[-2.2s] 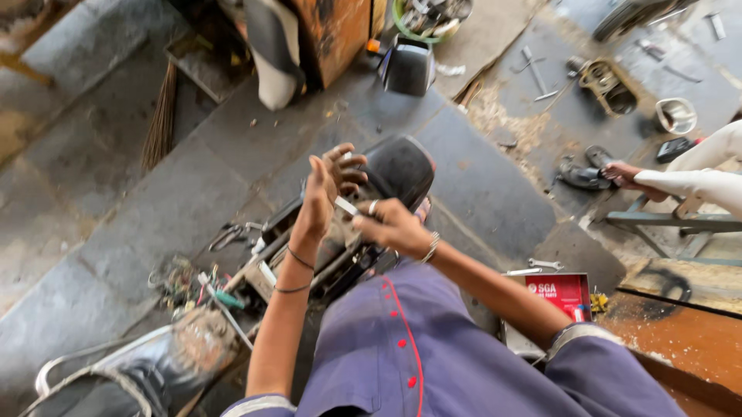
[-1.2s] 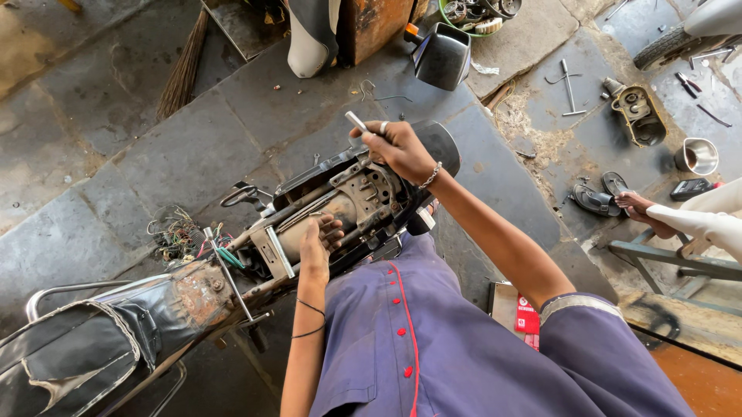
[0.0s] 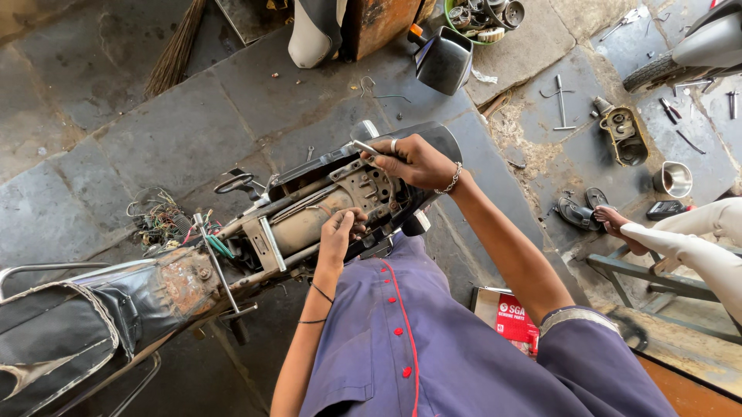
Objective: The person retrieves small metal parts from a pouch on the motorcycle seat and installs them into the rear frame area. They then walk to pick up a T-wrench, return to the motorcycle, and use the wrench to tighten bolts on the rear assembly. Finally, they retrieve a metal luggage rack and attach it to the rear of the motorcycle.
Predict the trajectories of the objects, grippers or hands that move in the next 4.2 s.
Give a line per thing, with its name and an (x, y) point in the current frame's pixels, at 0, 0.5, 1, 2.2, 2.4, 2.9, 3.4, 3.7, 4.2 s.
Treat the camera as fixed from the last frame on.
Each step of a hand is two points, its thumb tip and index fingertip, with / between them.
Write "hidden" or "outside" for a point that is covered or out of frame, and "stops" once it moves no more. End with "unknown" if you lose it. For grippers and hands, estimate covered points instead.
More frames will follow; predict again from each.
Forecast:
steel T-handle socket wrench: (366, 151) (365, 124) (361, 121) (359, 132) (355, 135) (353, 114) (362, 114) (383, 131) (460, 247)
left hand: (349, 213)/(360, 212) (351, 207)/(358, 201) (401, 159)/(351, 120) (317, 121)/(331, 118) (327, 109)/(338, 113) (370, 107)/(350, 102) (380, 104)/(364, 94) (295, 143)/(300, 138) (331, 252)/(333, 249)
right hand: (377, 163)/(365, 154) (373, 136)/(365, 137) (355, 108)/(346, 106) (377, 143)/(379, 124) (366, 153)/(353, 127) (363, 146)/(352, 120) (357, 139)/(361, 111) (380, 159)/(369, 142) (482, 270)/(485, 256)

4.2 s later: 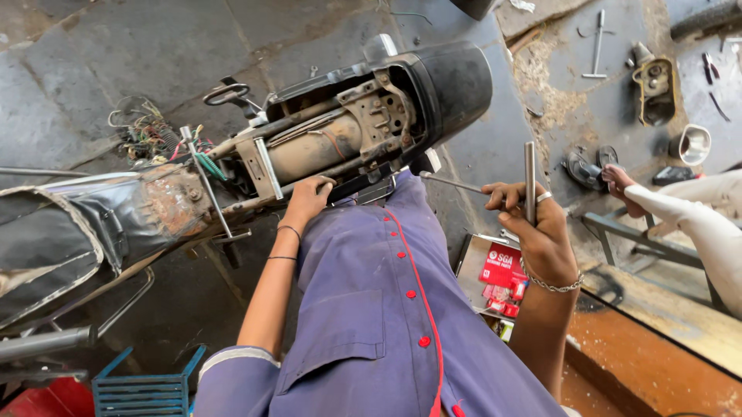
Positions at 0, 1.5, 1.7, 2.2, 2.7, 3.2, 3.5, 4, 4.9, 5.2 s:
steel T-handle socket wrench: (481, 190) (505, 231) (504, 236) (505, 230) (491, 228) (458, 222) (415, 223) (286, 238) (218, 197) (215, 196)
left hand: (331, 185)/(333, 181) (460, 44)/(446, 71) (471, 51)/(453, 71) (476, 51)/(459, 74) (440, 82)/(423, 99) (303, 189)/(307, 199) (370, 237)/(366, 235) (288, 292)/(292, 296) (228, 226)/(223, 235) (232, 226)/(225, 235)
right hand: (501, 217)/(509, 202) (502, 252)/(510, 246) (503, 253)/(510, 247) (503, 247)/(511, 242) (494, 248)/(503, 242) (475, 228)/(466, 220) (450, 217)/(437, 204) (439, 235)/(432, 219) (370, 260)/(374, 245) (361, 266)/(368, 252)

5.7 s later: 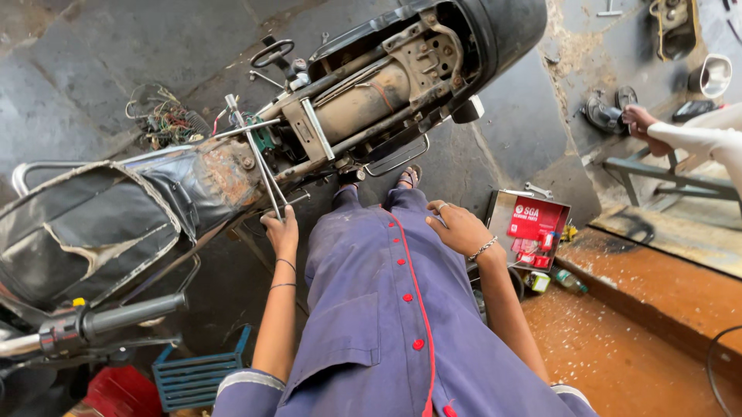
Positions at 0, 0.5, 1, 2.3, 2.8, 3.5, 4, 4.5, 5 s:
chrome luggage rack: (378, 416) (378, 416) (378, 416) (378, 416) outside outside outside (517, 304) (550, 164)
left hand: (289, 201)/(275, 210) (280, 207)/(245, 209) (374, 178)/(370, 163) (456, 282)/(451, 273) (419, 333)/(416, 318) (437, 351)/(433, 332) (396, 333)/(390, 316) (398, 245)/(396, 239) (410, 193)/(410, 191)
right hand: (428, 220)/(431, 207) (443, 245)/(448, 237) (435, 310)/(439, 305) outside outside outside outside (515, 318)/(511, 334) (577, 176)/(592, 194)

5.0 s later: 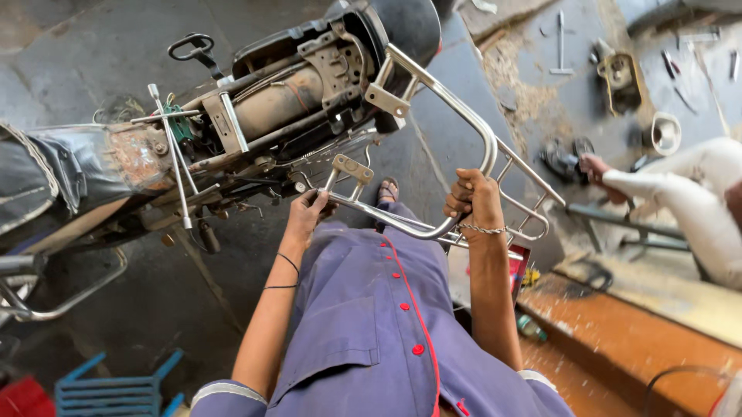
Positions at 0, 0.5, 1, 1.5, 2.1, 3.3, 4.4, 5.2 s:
chrome luggage rack: (452, 168) (430, 17) outside outside (389, 1) (193, 122) stops
left hand: (324, 195)/(329, 195) (344, 151)/(351, 155) (343, 144)/(350, 148) (340, 141)/(348, 144) (336, 142)/(344, 146) (375, 284)/(382, 281) outside outside
right hand: (462, 171)/(476, 190) (426, 32)/(446, 40) (399, 12)/(413, 15) (396, 6)/(410, 11) outside/(400, 20) (382, 43)/(375, 41) (72, 158)/(80, 152) (32, 157)/(41, 155)

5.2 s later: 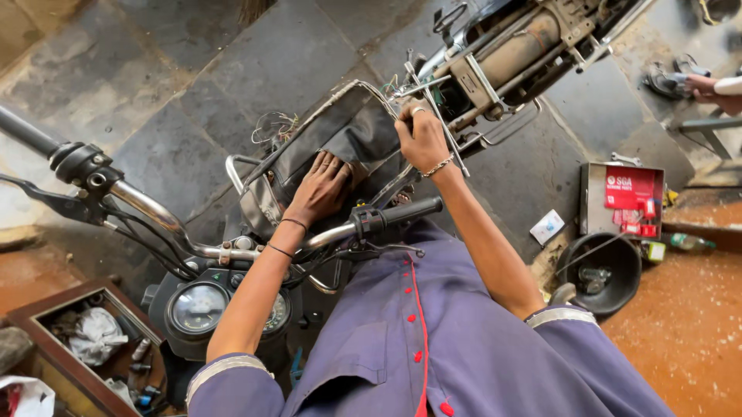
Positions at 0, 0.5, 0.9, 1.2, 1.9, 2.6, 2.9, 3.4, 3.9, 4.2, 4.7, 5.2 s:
black tank cover pouch: (336, 145) (339, 140) (333, 145) (336, 142) (342, 156) (340, 161) stops
left hand: (347, 184)/(348, 163) (345, 175)/(349, 160) (346, 182)/(344, 169) (352, 179)/(349, 167) (343, 175)/(346, 166) (331, 148)/(350, 160) (331, 142)/(339, 163) (331, 138)/(352, 156) (332, 136)/(352, 152) (333, 136)/(351, 151) (334, 137)/(354, 150) (351, 151)/(356, 154)
right hand: (400, 122)/(405, 120) (400, 114)/(405, 112) (398, 115)/(403, 113) (398, 111)/(404, 111) (397, 126)/(405, 120) (348, 186)/(345, 172) (344, 182)/(345, 170) (373, 161)/(367, 159) (352, 177)/(349, 160) (347, 173)/(348, 157) (353, 167)/(352, 159) (366, 161)/(362, 159)

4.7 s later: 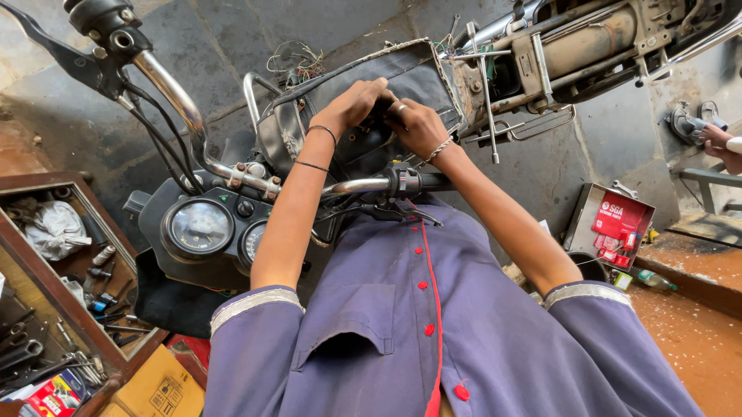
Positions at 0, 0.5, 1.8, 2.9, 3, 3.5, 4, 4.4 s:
black tank cover pouch: (380, 114) (382, 111) (376, 110) (378, 110) (379, 109) (380, 105) (383, 106) (410, 117)
left hand: (382, 80)/(395, 101) (394, 101)/(396, 106) (386, 65)/(397, 101) (353, 125)/(365, 105) (348, 139)/(351, 116) (377, 117)/(381, 112) (406, 150)/(398, 126) (388, 127)/(391, 113)
right hand: (391, 119)/(392, 111) (408, 116)/(404, 113) (385, 122)/(379, 111) (388, 118)/(401, 118) (391, 116)/(400, 117) (394, 109)/(401, 111) (423, 101)/(419, 109) (568, 175)/(549, 158)

